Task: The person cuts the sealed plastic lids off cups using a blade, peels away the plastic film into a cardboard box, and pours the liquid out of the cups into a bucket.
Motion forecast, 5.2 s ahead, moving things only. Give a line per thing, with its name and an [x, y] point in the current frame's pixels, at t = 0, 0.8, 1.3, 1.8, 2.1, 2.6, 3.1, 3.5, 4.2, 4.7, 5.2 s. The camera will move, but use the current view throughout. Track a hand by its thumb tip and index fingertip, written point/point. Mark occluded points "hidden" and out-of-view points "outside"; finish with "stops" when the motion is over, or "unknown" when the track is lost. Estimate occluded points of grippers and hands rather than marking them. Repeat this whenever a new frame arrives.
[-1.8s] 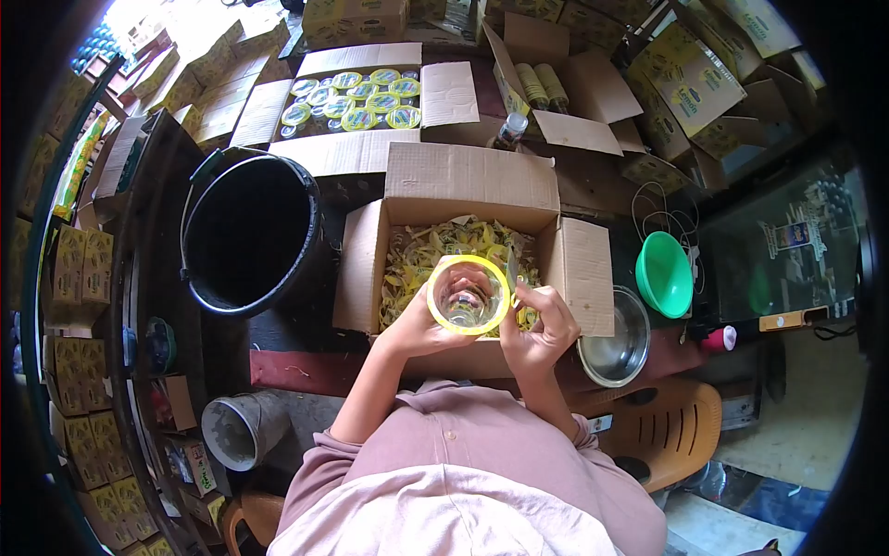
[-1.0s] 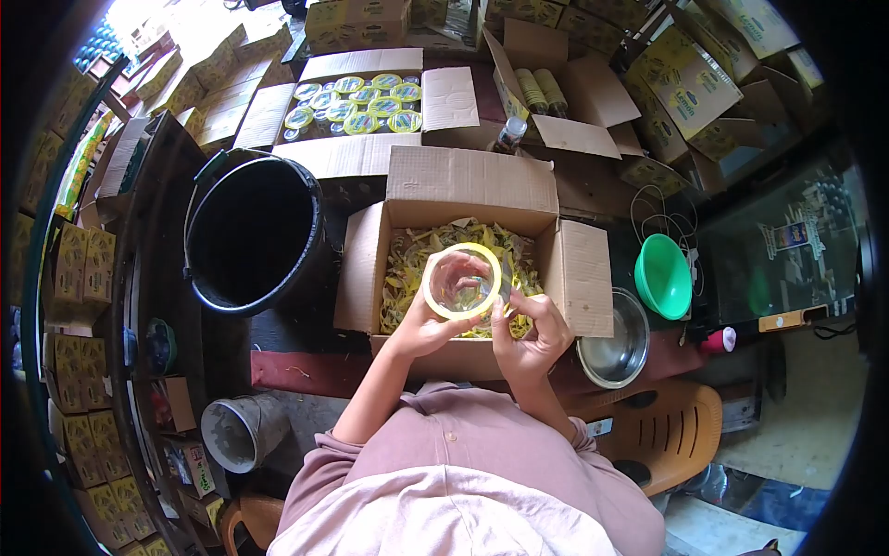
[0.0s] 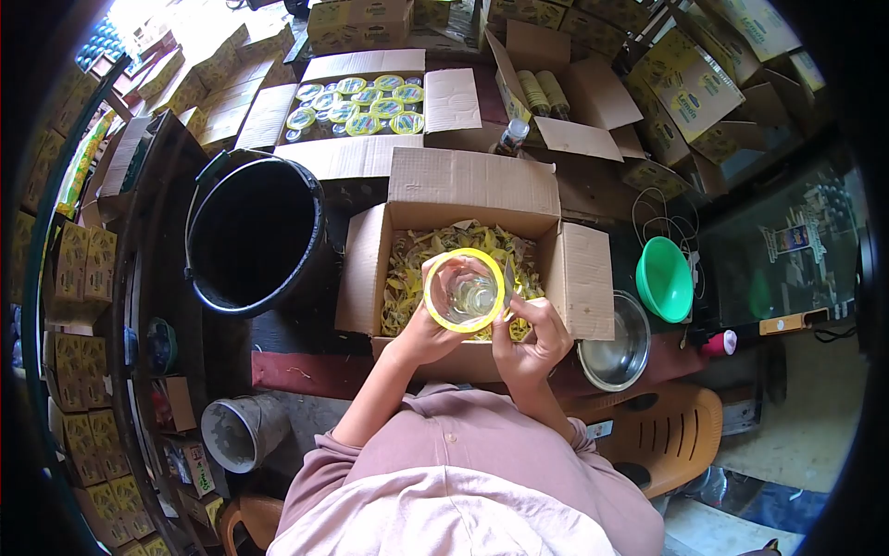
clear plastic cup with yellow rim: [465, 291] [470, 300] [455, 298] [444, 279] [448, 284] [458, 292] [461, 294] [468, 300] [471, 299] [474, 300] [467, 292]
flat metal blade: [508, 282] [513, 286] [540, 263] [542, 268] [501, 283] [507, 281] [515, 291] [518, 286] [516, 276] [517, 266] [513, 277]
left hand: [488, 324]/[469, 263] [486, 332]/[477, 269] [423, 300]/[453, 248] [472, 306]/[439, 247] [475, 312]/[440, 251] [477, 324]/[451, 262] [481, 328]/[460, 266] [486, 335]/[471, 274] stops
right hand: [500, 311]/[508, 298] [504, 308]/[516, 298] [535, 289]/[549, 266] [532, 291]/[544, 276] [496, 301]/[506, 286] [501, 302]/[509, 286] [507, 310]/[517, 297] [512, 307]/[521, 291] [515, 304]/[523, 286] [514, 299]/[520, 281] [508, 301]/[516, 286]

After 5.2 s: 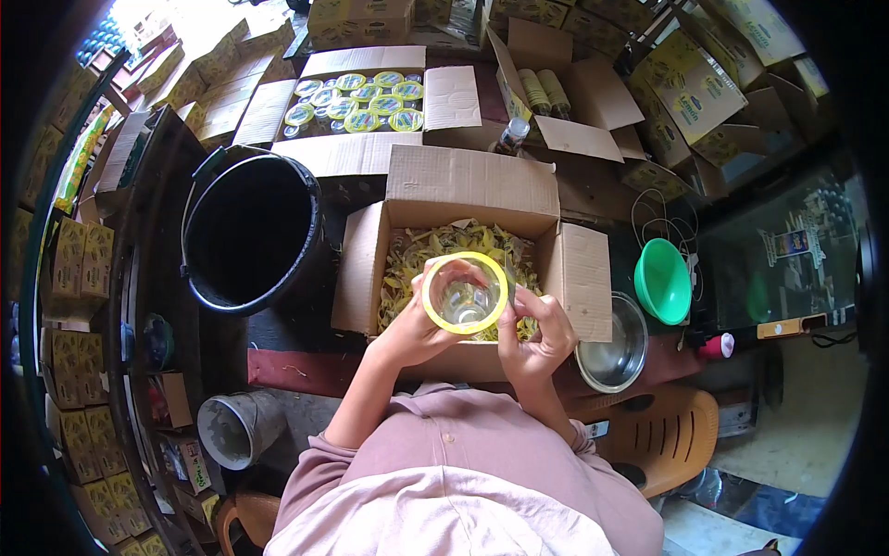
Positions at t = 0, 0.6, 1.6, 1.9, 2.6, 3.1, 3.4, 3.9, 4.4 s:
clear plastic cup with yellow rim: [464, 295] [471, 308] [419, 288] [411, 290] [254, 239] [261, 249] [270, 247] [268, 235] [385, 183]
flat metal blade: [511, 282] [516, 283] [559, 336] [559, 340] [558, 338] stops
left hand: [482, 334]/[473, 272] [459, 320]/[477, 269] [398, 274]/[407, 243] [367, 266]/[398, 246] [233, 250]/[251, 222] [237, 259]/[251, 234] [235, 267]/[260, 237] [192, 336]/[229, 291] [243, 251]/[216, 238]
right hand: [505, 305]/[514, 289] [518, 307]/[525, 287] [555, 339]/[573, 325] [555, 341]/[580, 328] [567, 335]/[579, 330] [412, 313]/[423, 301] [309, 295]/[317, 216] [282, 255]/[284, 212] [419, 183]/[428, 165]

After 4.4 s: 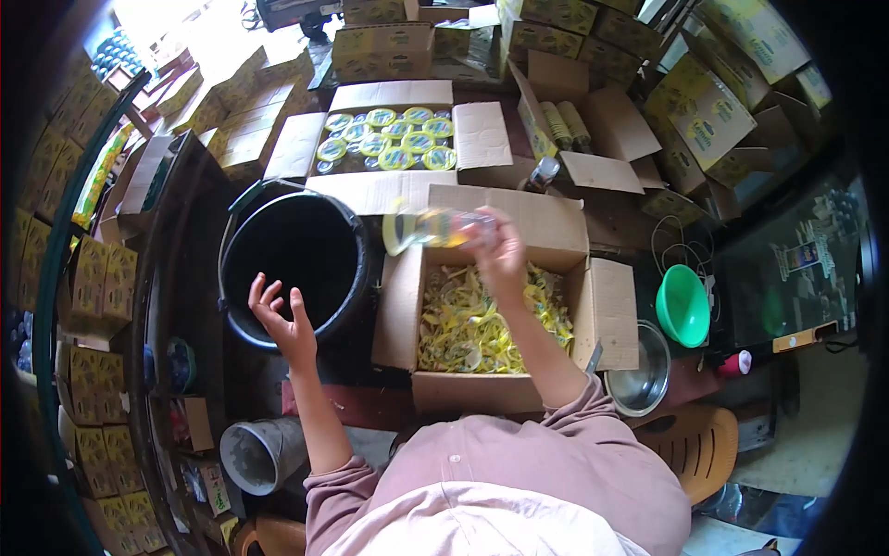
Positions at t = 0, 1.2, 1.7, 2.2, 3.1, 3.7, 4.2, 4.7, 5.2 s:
clear plastic cup with yellow rim: [438, 229] [532, 163] [539, 158] stops
flat metal blade: [594, 357] [594, 357] [594, 357] [594, 357] [594, 357] [600, 356] [602, 357] [607, 340] [337, 272]
plastic cup with yellow lemon lid: [439, 158] [439, 158] [439, 158] [438, 136] [250, 303] [242, 286] [258, 285] [255, 286] [263, 287]
left hand: [293, 290]/[264, 277] [301, 283]/[280, 274] [300, 285]/[281, 276] [306, 288]/[282, 277] [279, 298]/[264, 284] [251, 281]/[242, 265] [276, 289]/[257, 270] [281, 291]/[250, 269] [289, 297]/[253, 271]
right hand: [472, 231]/[476, 212] [522, 159]/[536, 142] [445, 142]/[457, 119] [431, 147]/[448, 119] [497, 336]/[505, 333] [593, 366]/[611, 368] [595, 372]/[615, 366] [600, 358]/[608, 346] [337, 299]/[339, 270]

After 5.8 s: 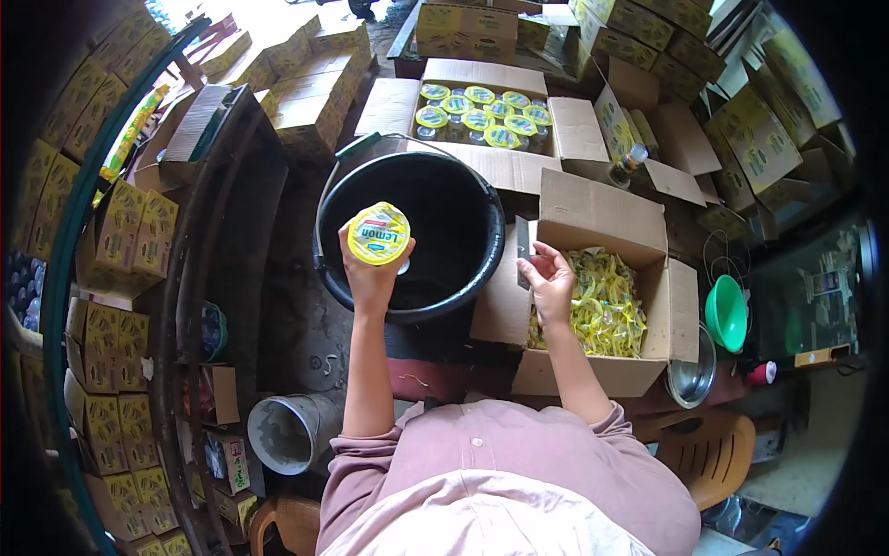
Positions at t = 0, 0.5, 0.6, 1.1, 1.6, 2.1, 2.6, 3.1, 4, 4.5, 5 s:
flat metal blade: [522, 250] [530, 326] [529, 327] [528, 328] [526, 326] [531, 333] [531, 333] [535, 323] [417, 237] [416, 242] [469, 232]
plastic cup with yellow lemon lid: [379, 236] [382, 237] [384, 237] [383, 236] [384, 237] [385, 238] [387, 237] [395, 240] [410, 245] [412, 245] [397, 240]
left hand: [415, 243]/[370, 218] [417, 243]/[376, 220] [417, 243]/[377, 221] [417, 242]/[376, 220] [420, 247]/[377, 221] [421, 246]/[378, 222] [423, 249]/[380, 223] [428, 254]/[386, 223] [434, 265]/[401, 221] [437, 264]/[404, 222] [426, 257]/[378, 219]
right hand: [519, 262]/[531, 245] [531, 343]/[537, 319] [532, 344]/[538, 321] [533, 334]/[537, 324] [522, 332]/[531, 331] [561, 307]/[564, 310] [542, 328]/[548, 316] [538, 337]/[542, 310] [448, 264]/[422, 238] [457, 270]/[430, 247] [506, 252]/[484, 231]

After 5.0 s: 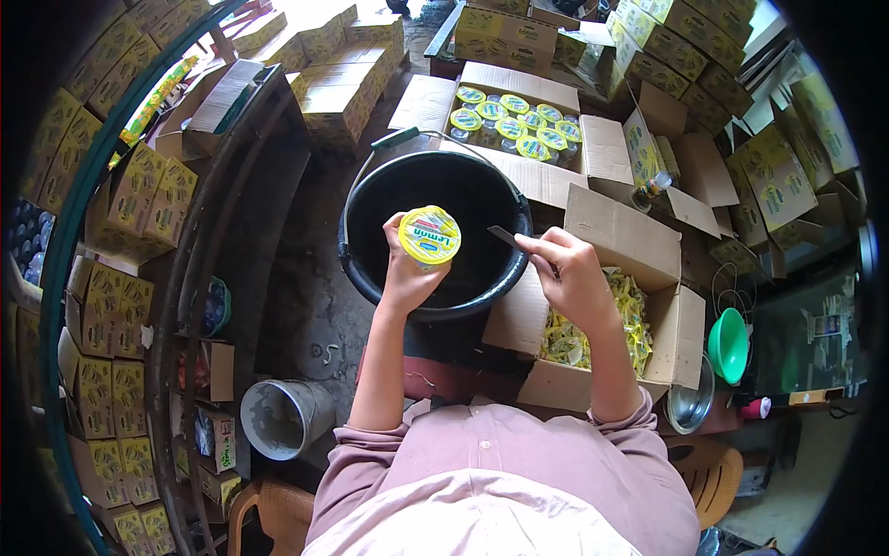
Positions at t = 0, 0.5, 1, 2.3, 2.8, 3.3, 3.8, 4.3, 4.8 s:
flat metal blade: [506, 238] [443, 233] [432, 229] [468, 275] [595, 359] [608, 378] [613, 377] [620, 377] [636, 370]
plastic cup with yellow lemon lid: [429, 236] [427, 239] [427, 239] [433, 239] [429, 258] [414, 263] [412, 250] [415, 215] [430, 260]
left hand: [457, 257]/[413, 214] [455, 251]/[403, 226] [454, 249]/[404, 226] [456, 251]/[411, 225] [448, 265]/[442, 225] [439, 265]/[447, 231] [436, 254]/[447, 240] [425, 256]/[423, 215] [439, 278]/[417, 260]
right hand: [539, 261]/[521, 238] [466, 254]/[453, 233] [449, 252]/[440, 232] [487, 292]/[476, 278] [598, 380]/[604, 359] [611, 395]/[617, 377] [615, 395]/[620, 377] [622, 396]/[629, 378] [637, 388]/[644, 372]

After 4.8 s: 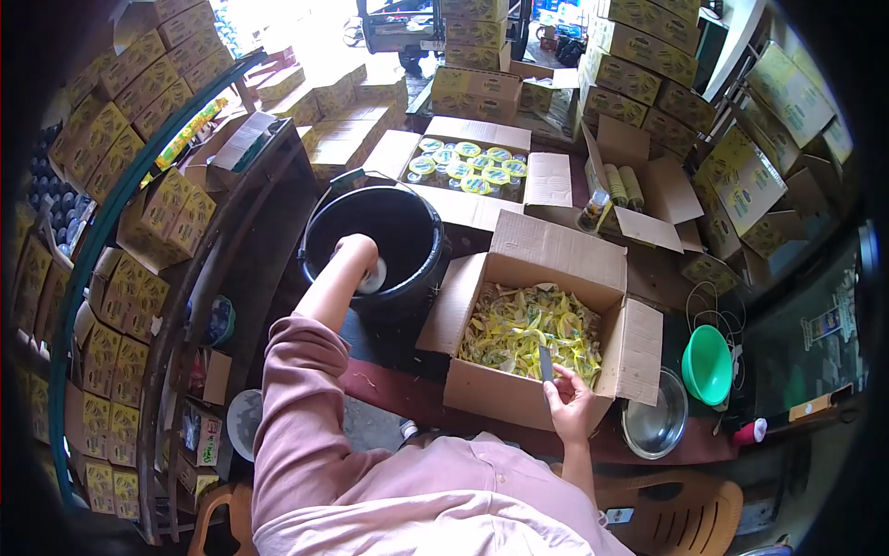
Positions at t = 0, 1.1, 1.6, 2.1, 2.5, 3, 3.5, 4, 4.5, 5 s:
flat metal blade: [546, 366] [574, 345] [576, 345] [580, 345] [584, 335] [584, 337] [587, 339] [580, 293] [545, 277] [540, 277]
plastic cup with yellow lemon lid: [368, 271] [371, 275] [366, 283] [377, 258] [374, 267] [373, 265] [369, 282] [467, 240] [518, 289] [525, 283]
left hand: [372, 284]/[360, 272] [379, 285]/[360, 280] [370, 299]/[351, 290] [381, 274]/[366, 259] [373, 283]/[361, 267] [371, 279]/[366, 260] [366, 300]/[352, 295] [468, 258]/[462, 224] [524, 315]/[508, 264] [531, 315]/[512, 266]
right hand: [547, 384]/[554, 367] [575, 363]/[580, 347] [577, 361]/[584, 346] [580, 360]/[588, 345] [582, 349]/[591, 332] [581, 349]/[588, 336] [583, 352]/[588, 339] [574, 311]/[581, 298] [573, 286]/[569, 273] [572, 293]/[568, 276]

